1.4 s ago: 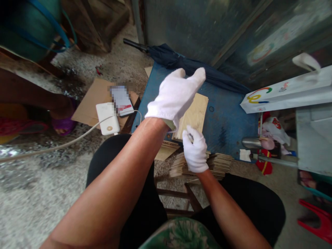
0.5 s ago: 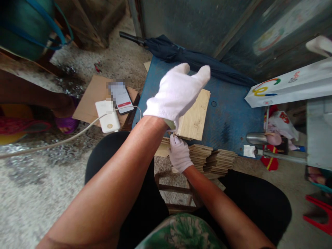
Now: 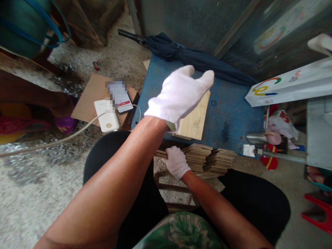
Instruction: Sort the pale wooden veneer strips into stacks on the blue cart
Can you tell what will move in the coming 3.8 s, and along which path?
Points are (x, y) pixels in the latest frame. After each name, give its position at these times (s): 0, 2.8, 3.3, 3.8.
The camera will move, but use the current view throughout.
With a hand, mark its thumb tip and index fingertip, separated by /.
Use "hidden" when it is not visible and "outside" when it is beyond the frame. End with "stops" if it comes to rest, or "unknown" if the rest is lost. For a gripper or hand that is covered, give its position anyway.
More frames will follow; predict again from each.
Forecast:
bunch of pale wooden veneer strips: (162, 154) (255, 175) (238, 158) (242, 149)
left hand: (213, 71)/(203, 80) (220, 103)/(259, 122) (222, 108)/(238, 121) (226, 96)/(240, 103)
right hand: (163, 160)/(167, 154) (260, 165)/(276, 134) (209, 160)/(234, 136) (280, 155)/(249, 127)

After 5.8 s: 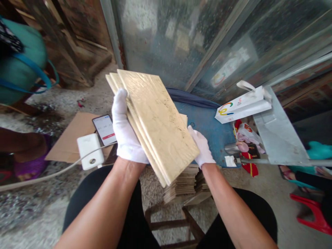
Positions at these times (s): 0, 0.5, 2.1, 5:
bunch of pale wooden veneer strips: (155, 124) (170, 130) (169, 135) hidden
left hand: (125, 91)/(153, 89) (158, 101)/(177, 105) (163, 103)/(169, 101) unknown

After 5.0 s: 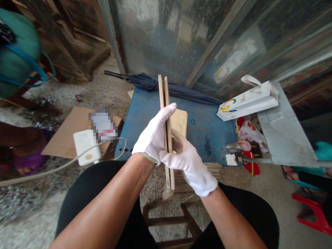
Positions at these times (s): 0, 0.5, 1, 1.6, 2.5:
bunch of pale wooden veneer strips: hidden (152, 125) (151, 127) (149, 128) (173, 132)
pale wooden veneer strip: (170, 131) (180, 129) (177, 126) (174, 124) (187, 120)
right hand: (157, 154)/(161, 130) (173, 143)/(177, 129) unknown

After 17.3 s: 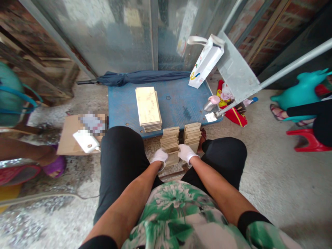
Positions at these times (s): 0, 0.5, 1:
right hand: (180, 153)/(177, 150) (176, 162)/(175, 159) (177, 163)/(177, 160)

